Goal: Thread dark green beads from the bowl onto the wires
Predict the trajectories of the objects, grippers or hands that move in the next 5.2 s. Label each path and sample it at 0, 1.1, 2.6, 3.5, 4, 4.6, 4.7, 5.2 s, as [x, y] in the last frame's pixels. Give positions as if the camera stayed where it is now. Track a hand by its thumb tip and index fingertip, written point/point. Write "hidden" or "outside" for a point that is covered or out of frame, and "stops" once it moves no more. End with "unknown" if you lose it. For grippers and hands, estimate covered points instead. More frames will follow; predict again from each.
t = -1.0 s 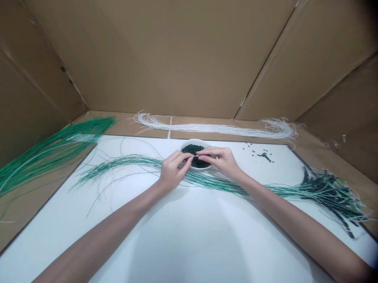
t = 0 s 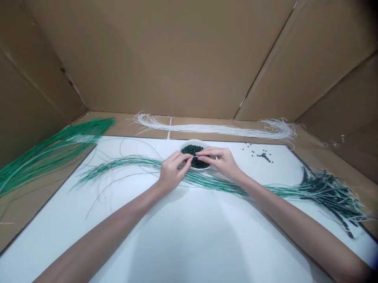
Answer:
right hand: [200, 159]/[195, 156] [200, 159]/[196, 158] [201, 156]/[201, 148] [201, 159]/[201, 150] [201, 159]/[200, 150] [201, 158]/[200, 151] [202, 159]/[200, 153] [204, 159]/[197, 156]

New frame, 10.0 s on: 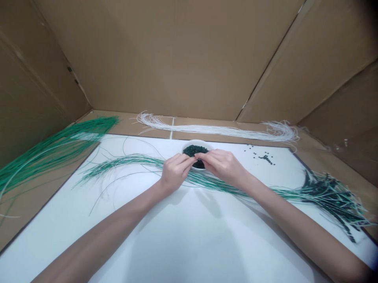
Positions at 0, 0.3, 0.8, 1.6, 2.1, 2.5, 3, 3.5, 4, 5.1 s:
thin white wire: [196, 157] [195, 155] [195, 154] [196, 156] [196, 156] [197, 156] [197, 156] [201, 153] stops
dark green bead: [197, 157] [200, 157] [199, 157] [200, 156] [200, 156] [201, 156] [201, 156] [207, 152] stops
left hand: [193, 163]/[197, 161] [191, 160]/[195, 156] [190, 159]/[195, 154] [193, 161]/[197, 155] [193, 161]/[197, 156] [193, 161]/[197, 155] [193, 161]/[197, 156] [195, 159]/[201, 152] [198, 159]/[204, 152] [198, 159]/[204, 154]
right hand: [206, 161]/[196, 158] [205, 160]/[201, 161] [204, 160]/[200, 157] [204, 157]/[201, 154] [204, 158]/[202, 155] [205, 159]/[201, 155] [204, 157]/[202, 155] [209, 154]/[208, 151] [209, 155]/[209, 151] [211, 156]/[210, 152]

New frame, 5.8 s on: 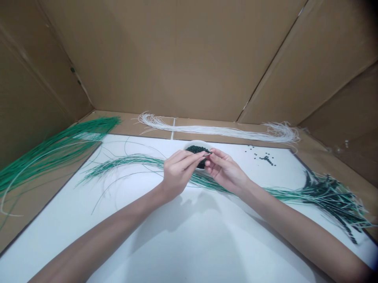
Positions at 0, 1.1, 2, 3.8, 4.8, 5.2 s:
thin white wire: [205, 154] [204, 153] [196, 153] [183, 150] [196, 153] [197, 154]
left hand: [199, 161]/[206, 154] [199, 158]/[205, 153] [193, 159]/[197, 154] [185, 153]/[185, 148] [194, 156]/[195, 154] [195, 157]/[196, 155]
right hand: [210, 156]/[211, 152] [209, 155]/[209, 153] [211, 159]/[208, 158] [254, 122]/[251, 122] [205, 155]/[202, 152] [204, 156]/[204, 149]

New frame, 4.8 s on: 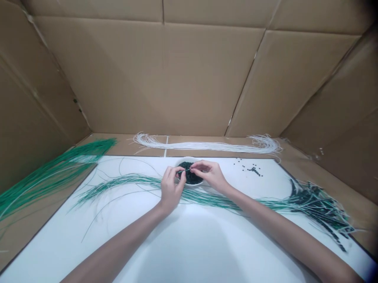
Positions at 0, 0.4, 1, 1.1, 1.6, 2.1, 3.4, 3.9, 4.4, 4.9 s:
right hand: [193, 171]/[192, 168] [193, 173]/[193, 166] [192, 174]/[192, 169] [193, 174]/[192, 169] [193, 174]/[190, 170] [194, 174]/[189, 172] [192, 174]/[192, 172] [193, 173]/[192, 173] [192, 179]/[190, 177] [192, 172]/[188, 173]

